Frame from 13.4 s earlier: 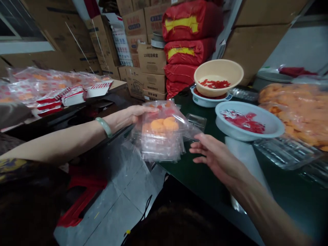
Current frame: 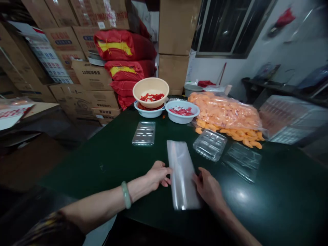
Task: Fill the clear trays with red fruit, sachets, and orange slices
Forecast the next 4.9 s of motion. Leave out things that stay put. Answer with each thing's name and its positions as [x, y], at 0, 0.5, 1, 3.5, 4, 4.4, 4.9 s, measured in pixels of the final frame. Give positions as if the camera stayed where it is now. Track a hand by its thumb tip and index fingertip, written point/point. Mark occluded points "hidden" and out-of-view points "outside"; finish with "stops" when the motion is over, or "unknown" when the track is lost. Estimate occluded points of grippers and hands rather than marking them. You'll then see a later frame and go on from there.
stack of clear plastic bags: [182, 174] [191, 156] [178, 111] stops
clear plastic tray: [145, 133] [145, 133] [145, 133] [150, 135] [154, 134] [176, 106] [185, 109]
stack of clear plastic trays: [210, 145] [210, 145] [210, 143] [181, 174] [182, 174] [185, 172] [200, 155]
left hand: [175, 171]/[170, 167] [182, 154]/[184, 149] [177, 96]/[175, 97] [145, 131]/[140, 130] [146, 123]/[147, 125] [168, 102]/[165, 99] [182, 132]/[180, 123]
right hand: [195, 173]/[197, 170] [198, 159]/[201, 153] [214, 160]/[210, 162] [190, 172]/[190, 175] [192, 172]/[191, 175] [199, 171]/[196, 174] [204, 166]/[209, 170]

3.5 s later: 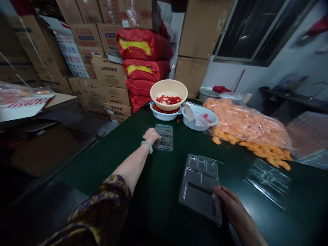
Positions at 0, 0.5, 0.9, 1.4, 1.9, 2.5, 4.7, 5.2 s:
clear plastic tray: [163, 137] [169, 137] [196, 111] [204, 115] stops
stack of clear plastic trays: [201, 187] [204, 187] [212, 185] [238, 171] [165, 202] [159, 190] hidden [221, 235]
thin white plastic strip: [214, 160] [214, 160] [214, 160] [214, 160] [214, 160] [205, 158] hidden hidden
left hand: [161, 134]/[155, 132] [164, 126]/[164, 128] [192, 107]/[189, 104] [212, 143]/[207, 133] [153, 159]/[185, 172] [143, 163]/[171, 161] unknown
right hand: [213, 187]/[212, 189] [216, 187]/[213, 189] [225, 188]/[221, 190] [238, 185]/[242, 191] [184, 200]/[182, 201] [214, 162]/[213, 158] unknown

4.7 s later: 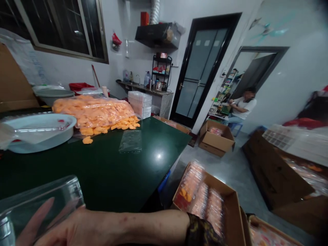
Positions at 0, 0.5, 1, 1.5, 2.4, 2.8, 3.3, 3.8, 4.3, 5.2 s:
clear plastic tray: hidden hidden outside [34, 237] outside hidden hidden hidden hidden hidden

